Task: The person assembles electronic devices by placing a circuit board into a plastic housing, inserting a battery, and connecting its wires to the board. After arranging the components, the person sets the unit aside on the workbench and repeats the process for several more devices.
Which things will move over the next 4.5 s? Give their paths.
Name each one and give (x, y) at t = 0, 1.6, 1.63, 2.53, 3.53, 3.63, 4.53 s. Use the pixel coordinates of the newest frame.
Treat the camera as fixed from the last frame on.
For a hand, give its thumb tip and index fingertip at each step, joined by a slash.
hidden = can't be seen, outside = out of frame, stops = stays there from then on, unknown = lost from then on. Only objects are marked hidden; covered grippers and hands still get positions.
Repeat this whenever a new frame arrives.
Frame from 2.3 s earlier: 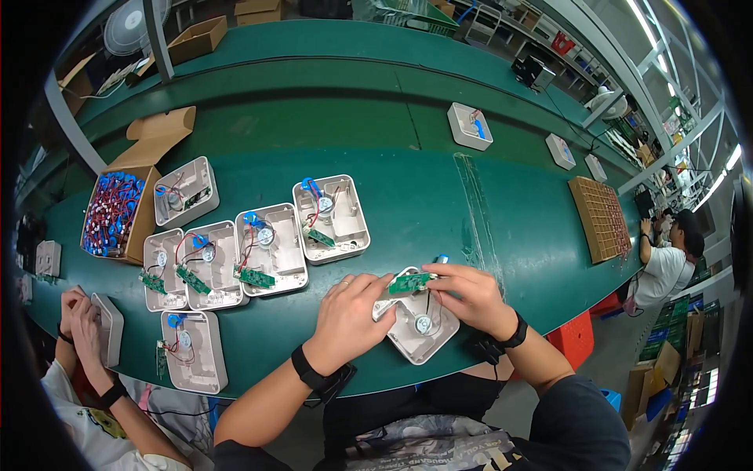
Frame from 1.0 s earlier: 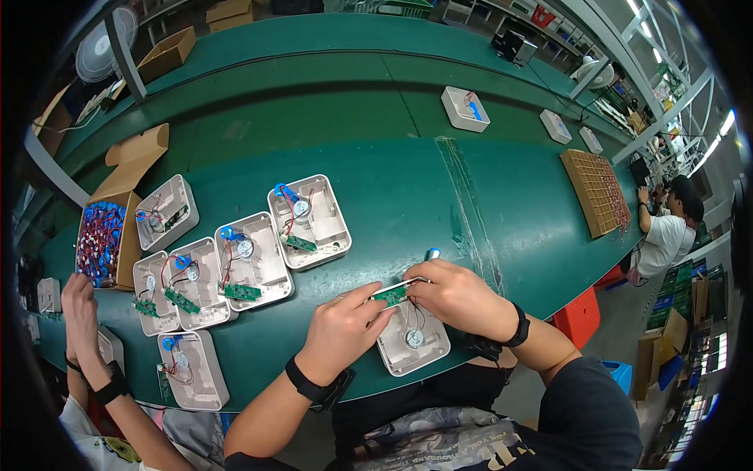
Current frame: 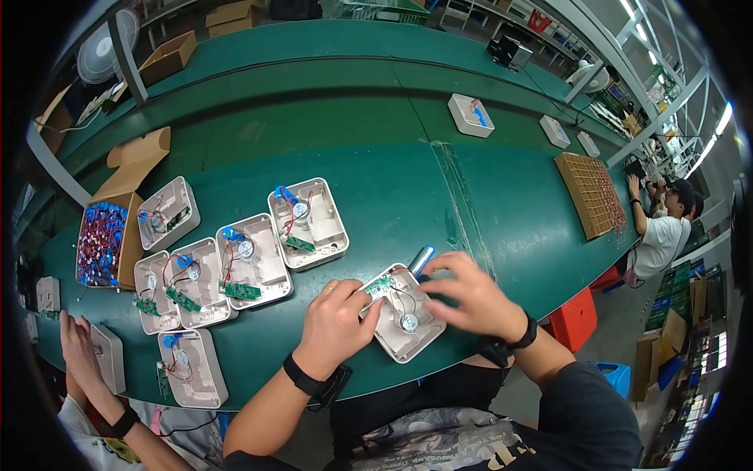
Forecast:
white plastic housing: (402, 313) (393, 317) (392, 317) (389, 315) (430, 200) (421, 158) (422, 128)
white plastic housing: (308, 224) (308, 224) (308, 224) (308, 224) (308, 224) (308, 224) (374, 273)
green circuit board: (379, 287) (383, 286) (382, 285) (385, 283) (419, 170) (410, 135) hidden
green circuit board: (299, 244) (299, 244) (299, 244) (299, 244) (299, 244) (299, 244) (353, 258)
blue battery with wires: (421, 260) (411, 297) (410, 296) (407, 295) (449, 188) (439, 150) (434, 129)
blue battery with wires: (285, 194) (285, 194) (285, 194) (285, 194) (285, 194) (285, 194) (407, 259)
left hand: (377, 304)/(368, 304) (381, 302)/(371, 303) (381, 302)/(372, 303) (383, 302)/(373, 302) (357, 276)/(336, 248) (356, 277)/(336, 254) (354, 278)/(344, 272)
right hand: (428, 303)/(421, 287) (419, 305)/(416, 285) (419, 303)/(416, 282) (424, 343)/(423, 302) (442, 237)/(459, 187) (428, 190)/(447, 151) (406, 268)/(401, 251)

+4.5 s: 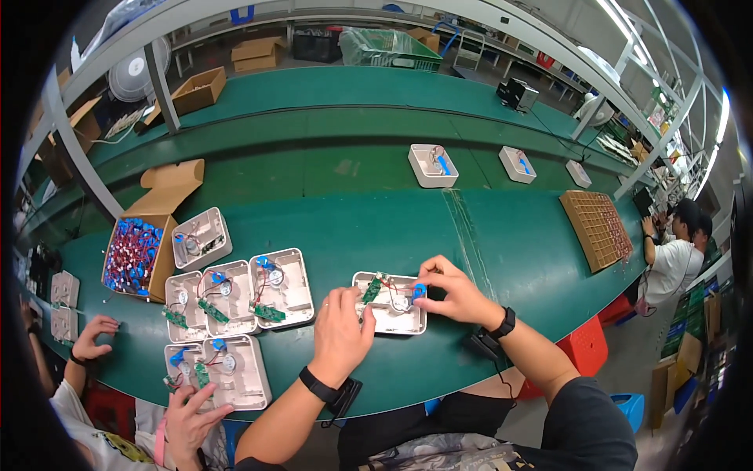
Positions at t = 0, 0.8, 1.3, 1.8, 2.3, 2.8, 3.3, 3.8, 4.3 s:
white plastic housing: (389, 304) (386, 341) (394, 348) (395, 359) stops
green circuit board: (372, 290) (383, 321) (395, 313) (385, 318) (398, 323) (394, 328) stops
blue battery with wires: (419, 292) (421, 316) hidden hidden hidden hidden hidden hidden hidden
left hand: (371, 309)/(363, 304) (372, 324)/(369, 318) (378, 347)/(371, 295) (379, 349)/(373, 316) (361, 364)/(362, 348) (358, 365)/(362, 351) (360, 365)/(357, 357) stops
right hand: (419, 302)/(415, 287) (407, 327)/(395, 317) (415, 324)/(411, 316) (411, 322)/(405, 318) (419, 328)/(413, 321) (415, 334)/(411, 325) stops

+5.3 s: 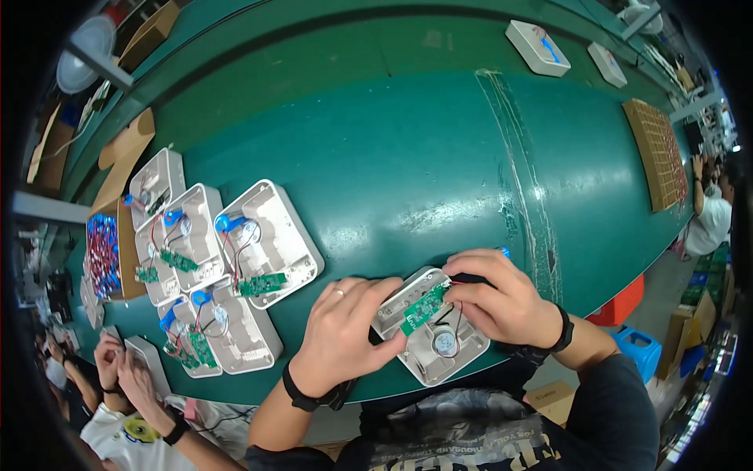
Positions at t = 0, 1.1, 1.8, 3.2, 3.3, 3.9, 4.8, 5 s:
white plastic housing: (433, 330) (430, 370) (432, 366) (408, 361) (408, 362) (416, 357) (451, 246) (431, 108)
white plastic housing: (269, 243) (269, 243) (269, 243) (269, 243) (269, 243) (269, 243) (276, 237) (309, 234)
green circuit board: (424, 309) (411, 291) (411, 289) (405, 277) (408, 277) (413, 274) (427, 174) hidden
green circuit board: (261, 284) (261, 284) (261, 284) (261, 284) (261, 284) (261, 284) (264, 287) (284, 278)
blue battery with wires: (504, 252) (504, 252) hidden (432, 308) (436, 309) (442, 318) (476, 236) (455, 105)
blue battery with wires: (229, 223) (229, 223) (229, 223) (229, 223) (229, 223) (229, 223) (240, 224) (279, 205)
left hand: (399, 319)/(392, 284) (406, 310)/(401, 306) (406, 310)/(403, 306) (401, 296)/(391, 296) (400, 296)/(390, 297) (405, 296)/(395, 297) (347, 261)/(339, 246) (364, 267)/(361, 252)
right hand: (456, 300)/(450, 294) (447, 296)/(439, 288) (447, 292)/(444, 285) (450, 299)/(441, 279) (450, 301)/(441, 280) (463, 331)/(456, 298) (487, 259)/(490, 246) (465, 139)/(467, 126)

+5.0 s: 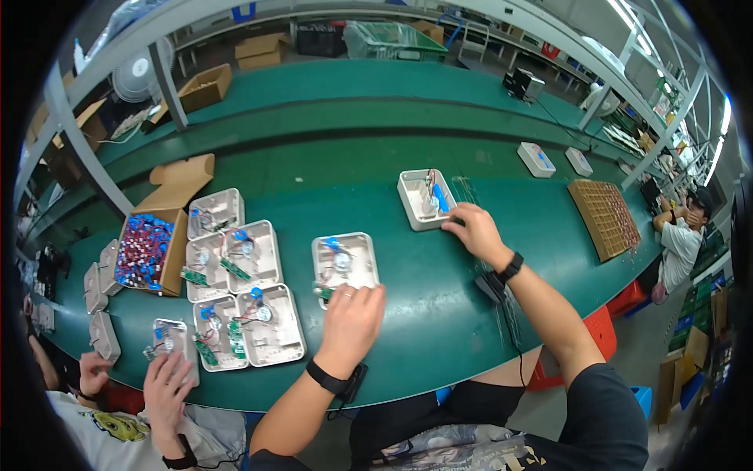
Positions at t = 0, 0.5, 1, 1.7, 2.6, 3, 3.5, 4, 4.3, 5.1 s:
white plastic housing: (427, 199) (459, 159) stops
white plastic housing: (346, 268) (383, 272) (407, 303) (407, 314) (422, 325) (424, 332) (422, 332) (426, 331) (428, 327) (417, 312)
green circuit board: (325, 293) (352, 282) (375, 293) (383, 303) (408, 276) (396, 308) (400, 302) (410, 303) (413, 298) (396, 291)
blue battery with wires: (440, 198) (468, 157) stops
blue battery with wires: (333, 244) (385, 248) (424, 286) (429, 283) (441, 281) stops
left hand: (376, 301)/(376, 288) (386, 315)/(388, 308) (375, 291)/(367, 282) (378, 294)/(377, 275) (400, 326)/(386, 283) (402, 321)/(394, 291) (399, 318)/(393, 312) (417, 307)/(404, 310) (418, 307)/(405, 310) (403, 299)/(391, 304)
right hand: (445, 225)/(447, 217) (424, 194)/(422, 172) (425, 294)/(413, 282) (423, 290)/(409, 279) (423, 286)/(422, 277) (415, 308)/(412, 301) (423, 307)/(417, 301) (433, 292)/(427, 288) (436, 286)/(426, 278) (449, 279)/(440, 267)

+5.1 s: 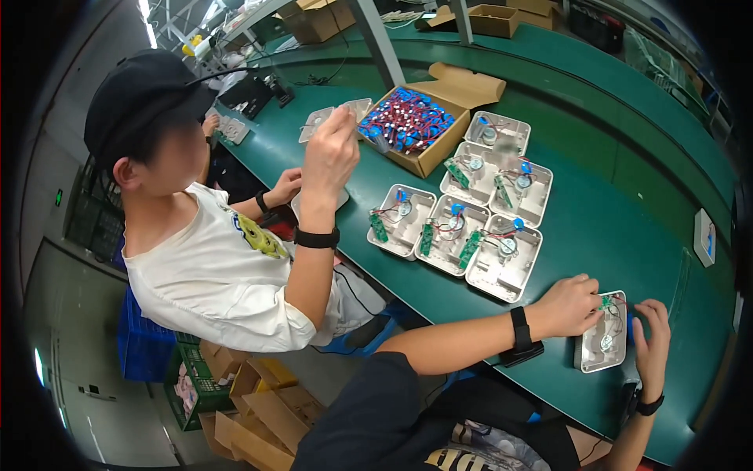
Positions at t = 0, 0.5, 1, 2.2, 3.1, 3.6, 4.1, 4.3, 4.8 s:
white plastic housing: (604, 332) (605, 331) (602, 331) (657, 313) (641, 306) (635, 310) (632, 318) stops
blue battery with wires: (639, 325) (639, 325) (639, 325) (639, 325) (639, 325) (639, 325) (632, 323) (639, 313) (620, 330)
right hand: (634, 328)/(636, 312) (623, 338)/(632, 315) (616, 335)/(630, 307) (571, 362)/(611, 326) (568, 358)/(604, 325) (559, 362)/(597, 331) (631, 327)/(638, 304) (627, 323)/(631, 304) (614, 325)/(618, 307)

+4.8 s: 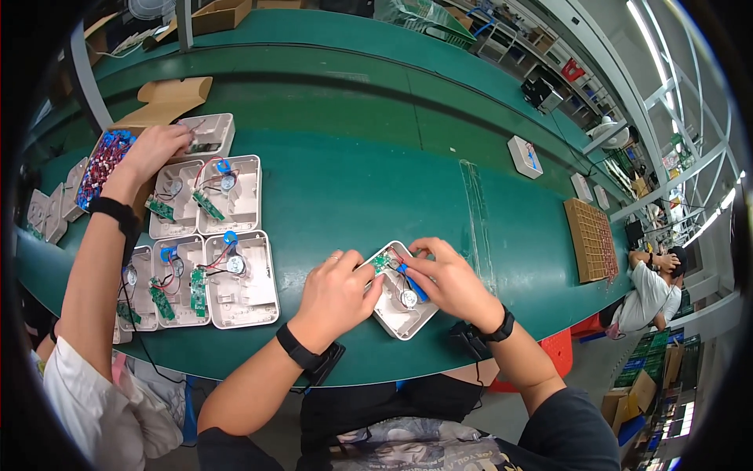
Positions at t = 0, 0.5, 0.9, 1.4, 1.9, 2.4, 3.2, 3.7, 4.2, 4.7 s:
white plastic housing: (401, 291) (402, 288) (446, 174) (432, 122) (499, 130) stops
white plastic housing: (205, 135) (205, 135) (205, 135) (356, 205) (406, 280) (401, 295) (393, 323) (397, 304) (414, 317) (411, 322)
green circuit board: hidden hidden hidden hidden hidden (370, 291) (393, 283) (429, 275) (435, 285) (444, 276)
blue battery with wires: (414, 284) (415, 282) (456, 179) (442, 127) (505, 136) stops
blue battery with wires: hidden hidden hidden (345, 208) (421, 257) (447, 285) (464, 274) (464, 274) (464, 274) hidden
left hand: (377, 279)/(366, 281) (381, 279)/(374, 271) (357, 257)/(353, 228) (350, 258)/(355, 231) (383, 285)/(387, 274) (380, 292)/(377, 280) (384, 285)/(387, 271) (375, 304)/(366, 273) (385, 311)/(385, 285) (379, 321)/(378, 313)
right hand: (409, 274)/(403, 256) (433, 317)/(430, 302) (447, 212)/(451, 205) (422, 165)/(424, 152) (426, 324)/(425, 302) (433, 289)/(435, 266) (413, 297)/(406, 285) (434, 303)/(439, 294) (448, 308)/(449, 297) (443, 301)/(440, 285)

